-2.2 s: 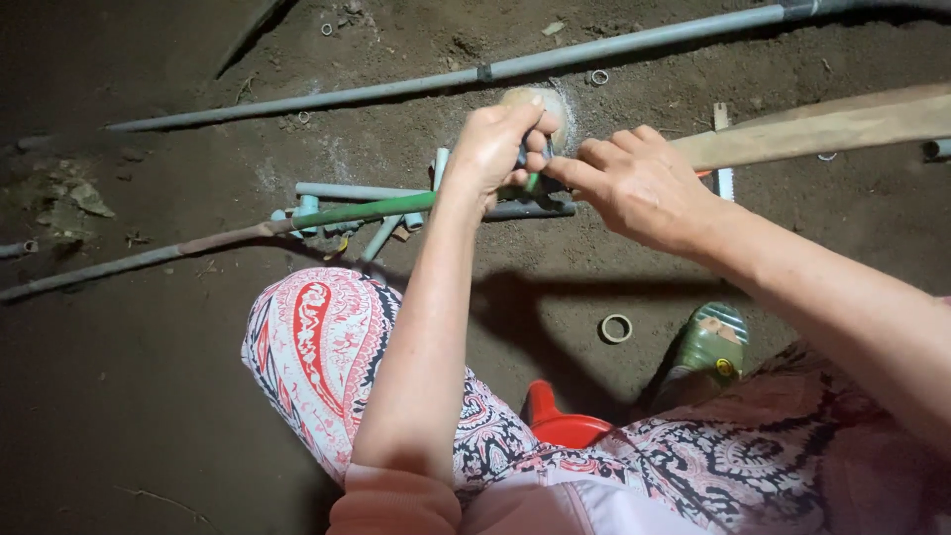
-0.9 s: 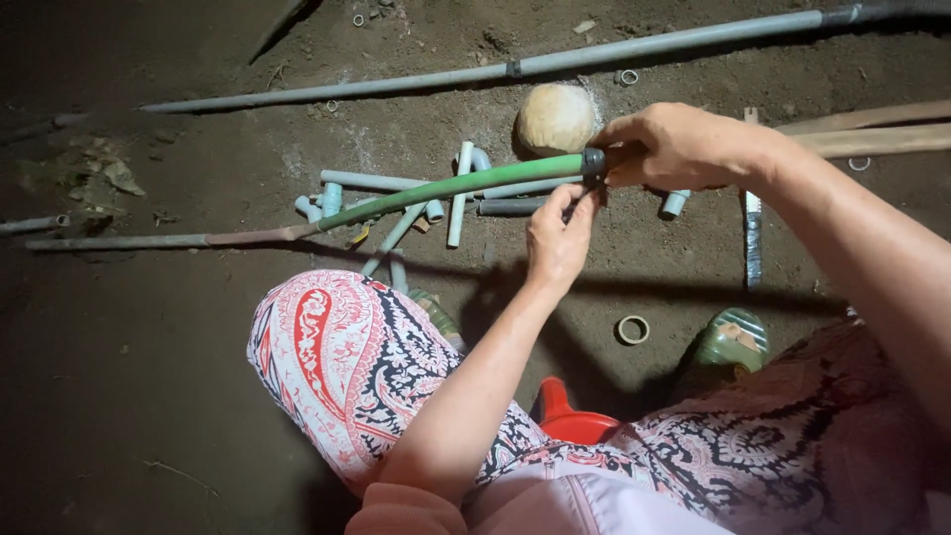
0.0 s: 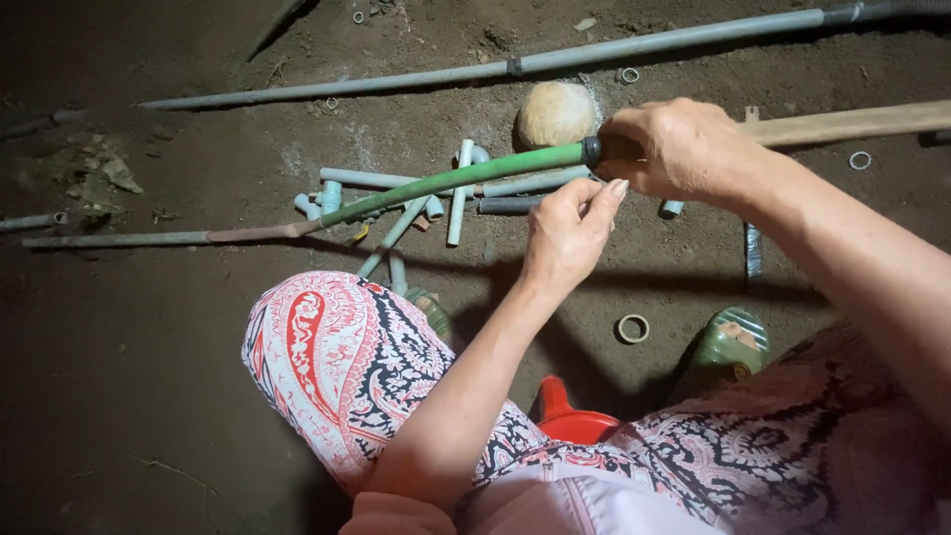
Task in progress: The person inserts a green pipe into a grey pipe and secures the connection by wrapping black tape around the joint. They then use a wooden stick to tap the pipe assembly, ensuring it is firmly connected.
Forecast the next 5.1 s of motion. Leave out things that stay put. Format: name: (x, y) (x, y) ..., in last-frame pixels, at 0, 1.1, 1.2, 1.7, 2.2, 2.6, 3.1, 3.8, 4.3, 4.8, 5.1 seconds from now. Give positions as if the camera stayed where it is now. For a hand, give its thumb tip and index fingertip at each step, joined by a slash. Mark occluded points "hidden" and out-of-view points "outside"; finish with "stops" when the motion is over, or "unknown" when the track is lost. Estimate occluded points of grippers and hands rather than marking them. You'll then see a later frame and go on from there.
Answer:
green pipe joined to a wooden stick: (547, 158) (536, 174) (539, 174) (542, 172) (542, 173) (547, 161) (548, 157) (540, 183) (529, 187) (551, 186) (552, 187)
black tape strip: (593, 155) (576, 159) (578, 160) (587, 170) (586, 173) (593, 161) (597, 153) (576, 175) (598, 182) stops
left hand: (620, 186)/(606, 224) (563, 125)/(574, 140) (563, 125)/(570, 138) (605, 221)/(600, 235) (582, 198)/(584, 200) (591, 189)/(590, 205) (583, 155)/(587, 170) (568, 141)/(575, 155) (580, 172)/(580, 183) (611, 202)/(593, 195) (599, 199)/(593, 199)
right hand: (607, 169)/(611, 146) (601, 176)/(577, 152) (604, 181)/(575, 146) (607, 185)/(593, 154) (602, 189)/(595, 164) (611, 175)/(604, 150) (616, 160)/(613, 148) (613, 195)/(577, 169) (616, 196)/(597, 166) (613, 206)/(595, 171) (612, 203)/(599, 174)

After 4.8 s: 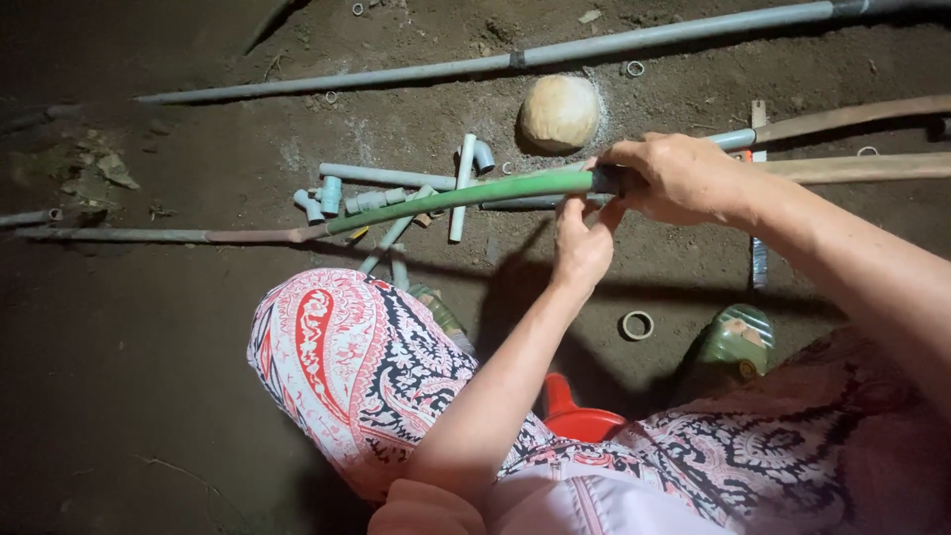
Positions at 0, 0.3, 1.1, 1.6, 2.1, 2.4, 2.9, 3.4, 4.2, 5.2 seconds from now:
green pipe joined to a wooden stick: (556, 181) (558, 182) (567, 160) stops
black tape strip: (603, 181) (601, 184) (608, 170) (608, 173) (614, 170) stops
left hand: (618, 198)/(598, 191) (604, 194)/(598, 195) (607, 198)/(590, 186) (596, 207)/(595, 192) (594, 198)/(600, 206) (598, 195)/(606, 205) (609, 198)/(611, 204) (600, 204)/(595, 194) (602, 185)/(592, 214) (620, 187)/(617, 192)
right hand: (619, 201)/(601, 166) (618, 198)/(605, 170) (634, 176)/(615, 146) (633, 179)/(617, 146) (635, 178)/(618, 152) (633, 180)/(624, 154) (639, 171)/(620, 146) (639, 174)/(621, 147) (638, 182)/(622, 160) (636, 177)/(624, 158)

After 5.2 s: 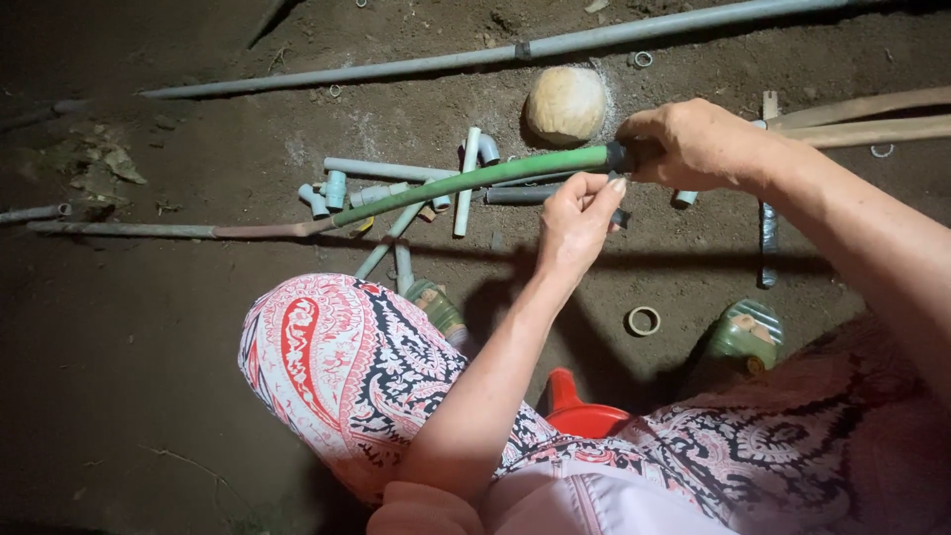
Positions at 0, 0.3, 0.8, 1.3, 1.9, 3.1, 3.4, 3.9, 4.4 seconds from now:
green pipe joined to a wooden stick: (568, 159) (568, 160) (568, 160) (566, 169) (568, 162) (567, 184) (566, 186) (566, 188) (565, 199)
left hand: (619, 184)/(617, 189) (617, 176)/(620, 182) (611, 188)/(611, 175) (614, 179)/(615, 174) (627, 188)/(630, 179) (606, 187)/(613, 170) (609, 172)/(607, 167) (604, 163)/(600, 165) (594, 174)/(597, 162)
right hand: (637, 174)/(625, 154) (634, 168)/(628, 156) (635, 178)/(622, 146) (630, 194)/(612, 157) (626, 142)/(629, 143) (621, 216)/(618, 174) (621, 203)/(629, 178) (628, 203)/(637, 183) (627, 220)/(620, 155)

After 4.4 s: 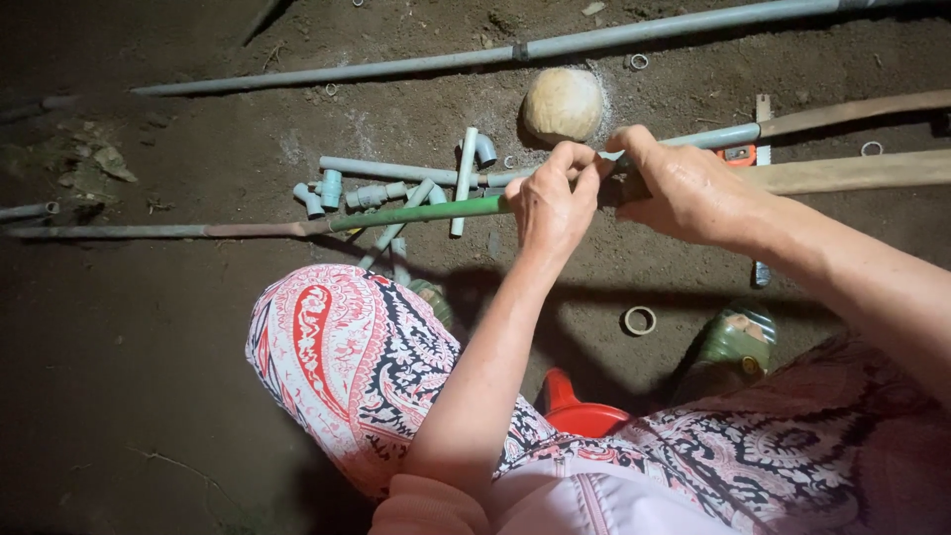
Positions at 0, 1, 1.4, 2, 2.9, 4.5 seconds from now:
green pipe joined to a wooden stick: (565, 196) (562, 179) (557, 175) (557, 190) (559, 191) (526, 178)
black tape strip: (614, 175) (623, 174) (613, 166) (607, 183) (607, 184) (577, 175)
left hand: (593, 171)/(596, 160) (614, 163)/(604, 170) (583, 170)/(575, 185) (620, 180)/(610, 176) (632, 178)/(623, 179) (591, 169)/(580, 158)
right hand: (625, 217)/(619, 153) (623, 188)/(621, 162) (623, 189)/(622, 152) (616, 203)/(622, 171) (625, 205)/(633, 174) (615, 198)/(605, 164)

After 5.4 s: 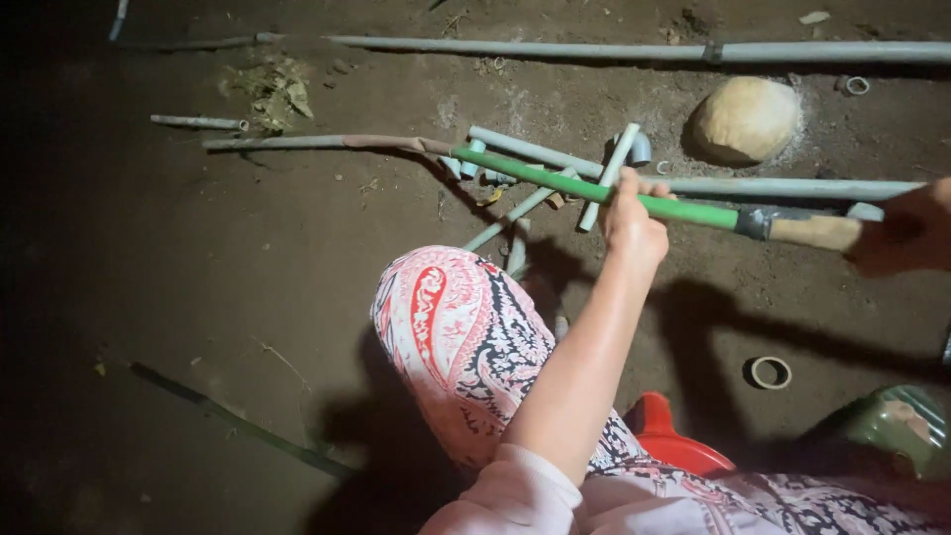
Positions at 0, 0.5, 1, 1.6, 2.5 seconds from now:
green pipe joined to a wooden stick: (691, 213) (606, 183) (541, 160) (494, 135) (456, 123)
black tape strip: (756, 223) (646, 187) (588, 161) (523, 130) (472, 121)
left hand: (628, 166)/(640, 179) (564, 148)/(539, 172) (746, 182)/(770, 127) (651, 144)/(670, 110) (689, 161)/(701, 124)

